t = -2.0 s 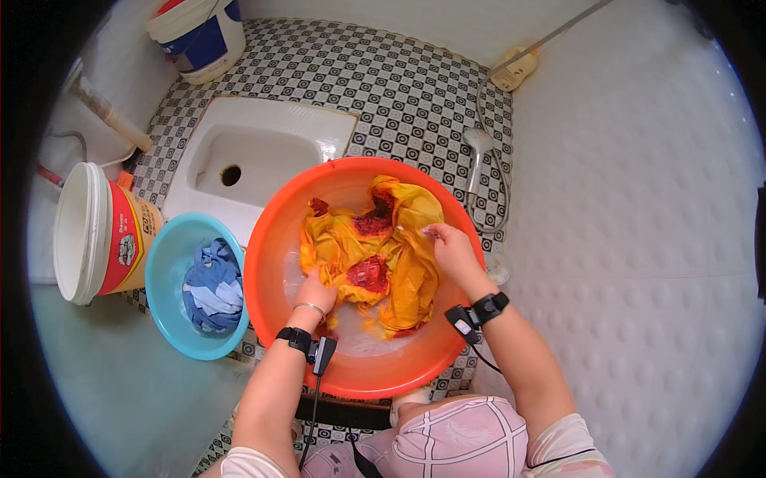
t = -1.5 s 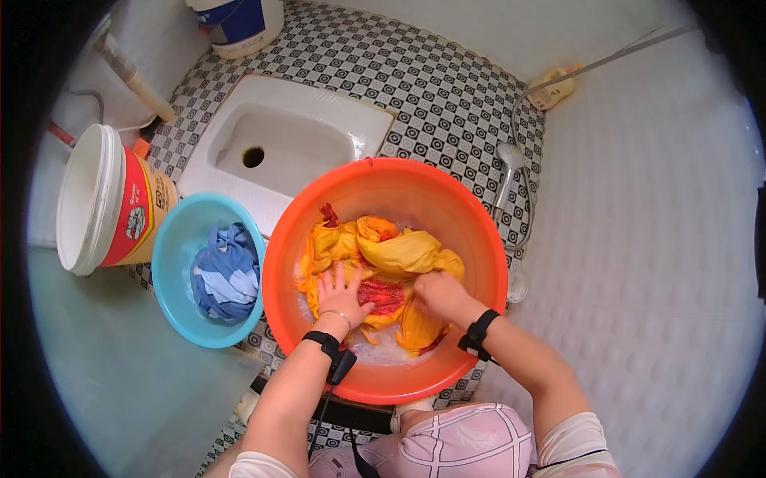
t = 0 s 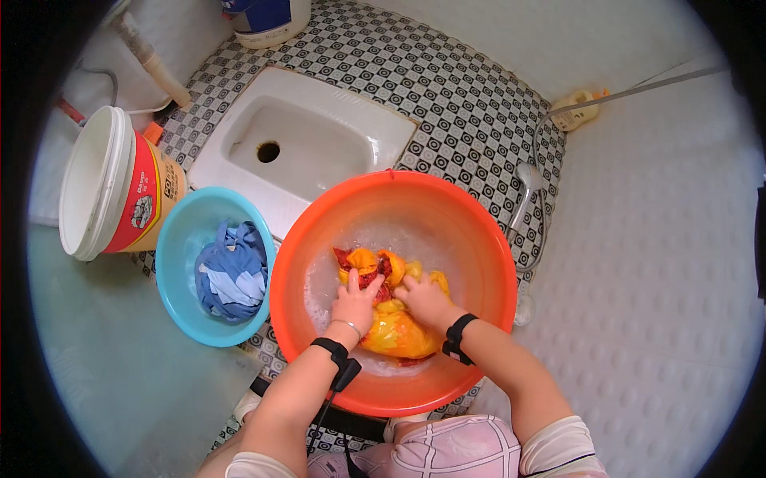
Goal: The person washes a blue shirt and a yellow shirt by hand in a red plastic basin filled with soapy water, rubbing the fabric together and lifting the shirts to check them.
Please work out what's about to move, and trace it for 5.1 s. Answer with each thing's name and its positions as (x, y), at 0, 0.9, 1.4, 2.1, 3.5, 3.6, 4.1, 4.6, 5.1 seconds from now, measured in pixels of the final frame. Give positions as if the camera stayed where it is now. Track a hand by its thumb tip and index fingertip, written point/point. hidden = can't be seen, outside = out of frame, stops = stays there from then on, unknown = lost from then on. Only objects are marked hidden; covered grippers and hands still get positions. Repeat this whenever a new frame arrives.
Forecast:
yellow shirt with red print: (393, 306) (401, 307) (389, 272) (395, 310) (396, 282) (394, 282) (380, 286) (399, 291) (377, 288)
left hand: (371, 307)/(378, 279) (400, 326)/(384, 283) (378, 246)/(376, 251) (389, 337)/(389, 298) (384, 286)/(374, 266) (378, 281)/(367, 267) (358, 254)/(366, 256) (378, 272)/(373, 274) (351, 301)/(344, 264)
right hand: (406, 304)/(396, 291) (421, 339)/(420, 294) (422, 276)/(432, 259) (408, 337)/(397, 306) (413, 265)/(420, 256) (414, 261)/(424, 252) (386, 287)/(392, 261) (407, 279)/(419, 263) (402, 302)/(395, 273)

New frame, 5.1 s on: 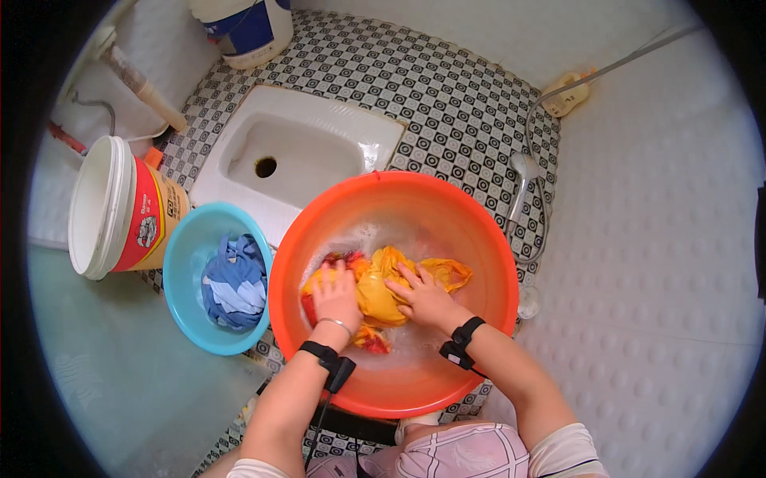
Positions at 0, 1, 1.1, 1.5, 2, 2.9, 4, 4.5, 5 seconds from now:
yellow shirt with red print: (378, 290) (393, 269) (385, 271) (387, 289) (390, 247) (408, 283) (405, 296) (387, 291) (385, 296)
left hand: (354, 305)/(344, 270) (396, 308)/(395, 286) (388, 316)/(385, 288) (357, 319)/(351, 309) (315, 242)/(312, 224) (399, 290)/(394, 271) (375, 282)/(375, 264) (353, 299)/(350, 265) (345, 312)/(354, 279)
right hand: (405, 304)/(395, 275) (464, 253)/(470, 240) (441, 286)/(446, 270) (434, 320)/(436, 318) (465, 209)/(467, 194) (518, 296)/(520, 293) (525, 300)/(524, 306) (420, 281)/(414, 267) (423, 326)/(426, 295)

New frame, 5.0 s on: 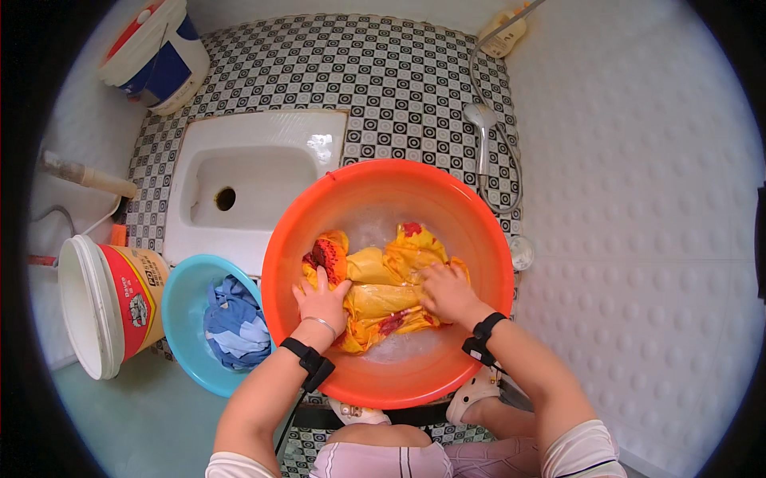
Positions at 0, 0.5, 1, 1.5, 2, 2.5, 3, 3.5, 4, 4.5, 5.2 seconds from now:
yellow shirt with red print: (378, 288) (352, 283) (370, 282) (364, 287) (364, 299) (378, 288) (370, 279) (380, 294) (372, 299) (367, 290) (386, 304)
left hand: (345, 316)/(344, 281) (364, 268)/(378, 276) (386, 281)/(366, 262) (356, 284)/(322, 257) (355, 272)/(356, 265) (358, 321)/(355, 283) (358, 296)/(347, 264) (357, 310)/(339, 291) (339, 285)/(326, 272) (344, 261)/(354, 263) (378, 317)/(367, 310)
right hand: (425, 305)/(419, 274) (377, 294)/(382, 288) (420, 270)/(441, 251) (408, 278)/(427, 252) (363, 310)/(359, 292) (407, 321)/(402, 284) (414, 267)/(424, 243) (433, 253)/(425, 228) (400, 301)/(400, 284) (357, 292)/(363, 279) (397, 275)/(407, 253)

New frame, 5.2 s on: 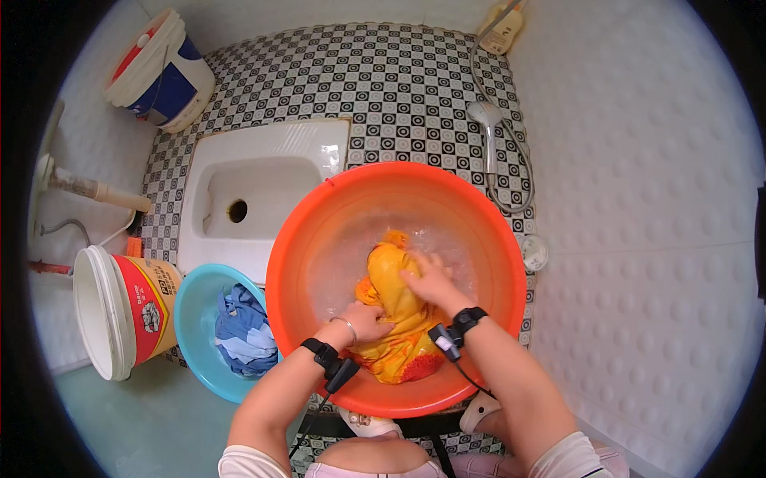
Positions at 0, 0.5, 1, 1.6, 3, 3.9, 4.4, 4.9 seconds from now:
yellow shirt with red print: (395, 311) (388, 312) (382, 325) (393, 309) (385, 323) (387, 315) (378, 322) (387, 290)
left hand: (387, 324)/(376, 317) (355, 266)/(341, 261) (359, 261)/(379, 265) (365, 310)/(360, 276) (351, 257)/(374, 262) (360, 309)/(342, 285) (350, 271)/(380, 279) (374, 308)/(351, 267)
right hand: (406, 281)/(416, 258) (403, 273)/(416, 249) (373, 283)/(381, 271) (423, 303)/(422, 271) (360, 297)/(362, 285) (426, 305)/(431, 265) (363, 317)/(361, 296) (441, 274)/(461, 249)

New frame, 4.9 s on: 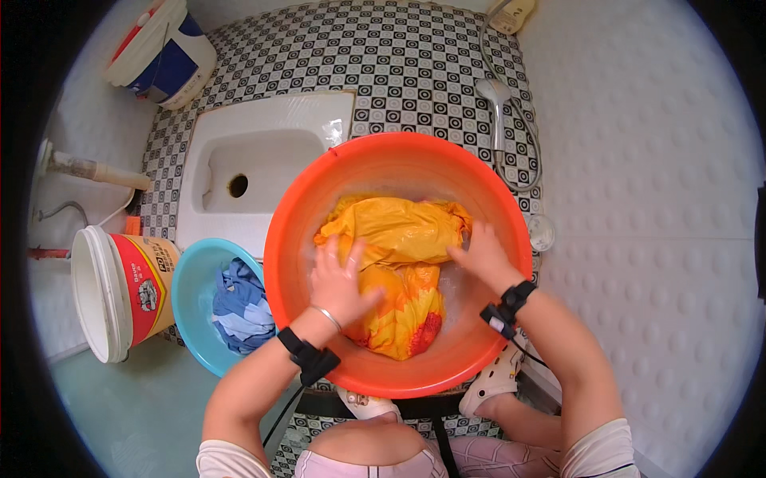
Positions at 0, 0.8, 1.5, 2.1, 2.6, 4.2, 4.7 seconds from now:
yellow shirt with red print: (390, 265) (393, 250) (384, 243) (379, 244) (359, 247) (349, 266) (366, 267)
left hand: (376, 283)/(354, 240) (387, 282)/(351, 261) (365, 294)/(368, 269) (394, 287)/(388, 272) (378, 254)/(395, 251) (364, 248)/(393, 260) (377, 258)/(385, 262)
right hand: (446, 250)/(467, 225) (399, 289)/(413, 274) (434, 225)/(451, 219) (438, 254)/(450, 231) (381, 270)/(387, 271) (362, 291)/(369, 284) (433, 252)/(454, 235)

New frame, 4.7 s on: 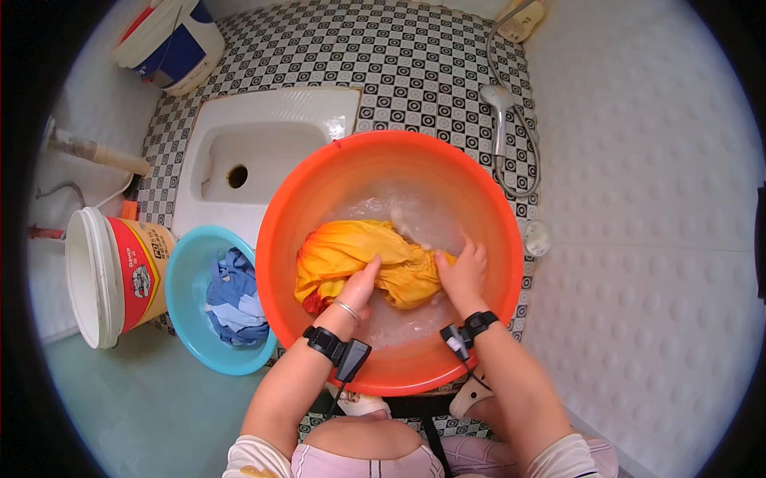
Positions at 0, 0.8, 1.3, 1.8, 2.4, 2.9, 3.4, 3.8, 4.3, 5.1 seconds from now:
yellow shirt with red print: (369, 263) (354, 262) (376, 257) (390, 246) (389, 244) (386, 274) (396, 249) (397, 268) (399, 268) (399, 292)
left hand: (381, 255)/(387, 260) (386, 258)/(399, 257) (359, 256)/(365, 273) (374, 251)/(385, 255) (403, 258)/(414, 258) (358, 238)/(355, 238) (356, 260)/(345, 241) (375, 259)/(367, 240) (368, 250)/(381, 246) (390, 242)/(383, 236)
right hand: (435, 253)/(457, 237) (405, 264)/(407, 260) (385, 286)/(397, 246) (426, 256)/(412, 244) (414, 264)/(422, 268) (399, 242)/(402, 236) (449, 249)/(457, 233) (410, 259)/(410, 239) (394, 254)/(401, 246) (425, 282)/(414, 274)

